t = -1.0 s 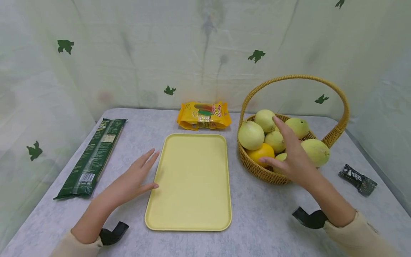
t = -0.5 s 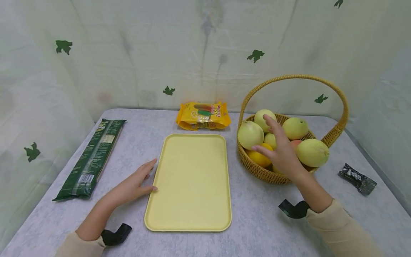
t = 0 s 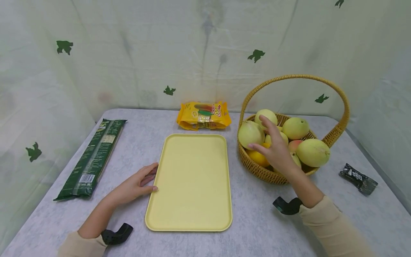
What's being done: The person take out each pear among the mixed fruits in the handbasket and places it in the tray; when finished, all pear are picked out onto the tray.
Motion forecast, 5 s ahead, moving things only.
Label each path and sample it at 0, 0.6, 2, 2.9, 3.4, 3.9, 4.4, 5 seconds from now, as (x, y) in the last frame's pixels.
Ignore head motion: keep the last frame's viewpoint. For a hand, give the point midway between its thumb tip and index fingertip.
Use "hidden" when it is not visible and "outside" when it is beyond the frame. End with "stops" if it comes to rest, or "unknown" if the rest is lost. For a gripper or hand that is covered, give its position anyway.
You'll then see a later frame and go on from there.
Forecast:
pale green pear: (251, 135) (251, 135) (199, 134) (185, 139) stops
right hand: (248, 131) (244, 129) (194, 130) (179, 135) (181, 130) (214, 127) (277, 145) (309, 142)

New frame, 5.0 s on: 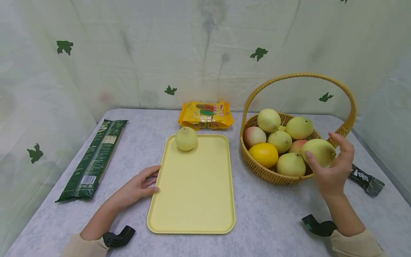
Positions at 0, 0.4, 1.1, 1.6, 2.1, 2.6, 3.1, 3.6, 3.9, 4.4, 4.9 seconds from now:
pale green pear: (318, 153) (318, 153) (318, 153) (318, 153) (318, 153) (307, 145) (229, 132) (210, 137) stops
right hand: (314, 143) (315, 142) (313, 145) (312, 147) (312, 148) (301, 141) (221, 128) (200, 131) (199, 132) (200, 130) (227, 125)

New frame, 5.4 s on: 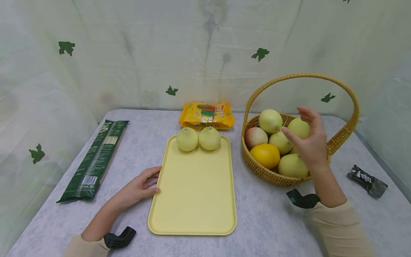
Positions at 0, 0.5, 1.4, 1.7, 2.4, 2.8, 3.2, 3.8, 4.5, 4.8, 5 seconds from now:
pale green pear: (299, 128) (299, 128) (299, 128) (302, 129) (303, 126) (286, 124) (225, 140) (193, 161) (188, 161) stops
right hand: (284, 118) (296, 118) (297, 120) (295, 122) (297, 120) (280, 121) (215, 137) (184, 156) (182, 152) (199, 147) (219, 144)

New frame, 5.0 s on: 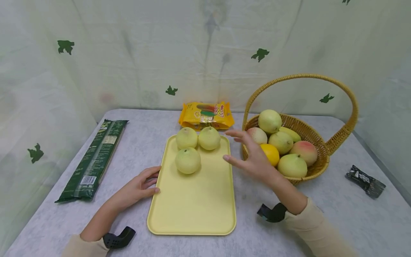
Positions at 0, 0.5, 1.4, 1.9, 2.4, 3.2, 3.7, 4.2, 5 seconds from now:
pale green pear: (270, 121) (270, 121) (270, 121) (270, 121) (270, 121) (271, 122) (271, 122) (272, 120) (223, 150)
right hand: (219, 144) (258, 117) (264, 115) (263, 120) (262, 121) (262, 120) (263, 118) (264, 115) (213, 144)

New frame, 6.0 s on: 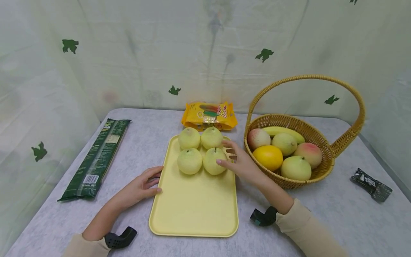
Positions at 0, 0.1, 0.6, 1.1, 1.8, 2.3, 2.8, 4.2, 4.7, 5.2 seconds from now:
pale green pear: (296, 168) (296, 168) (296, 168) (296, 168) (296, 168) (294, 169) (294, 169) (245, 171) (209, 193) (195, 192)
right hand: (213, 150) (219, 149) (270, 151) (290, 155) (288, 159) (285, 164) (282, 164) (237, 171) (197, 192) (186, 190)

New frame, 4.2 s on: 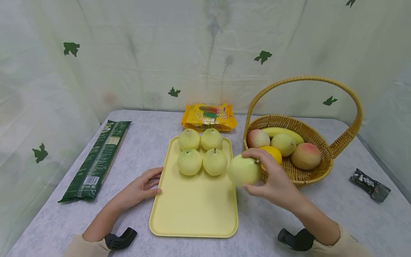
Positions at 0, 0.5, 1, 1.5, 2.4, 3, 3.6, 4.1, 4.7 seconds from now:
pale green pear: (244, 171) (209, 194) (195, 193) (189, 191) stops
right hand: (236, 172) (197, 192) (186, 190) (183, 186) (267, 138) (279, 137) (278, 142) (276, 143) (274, 140)

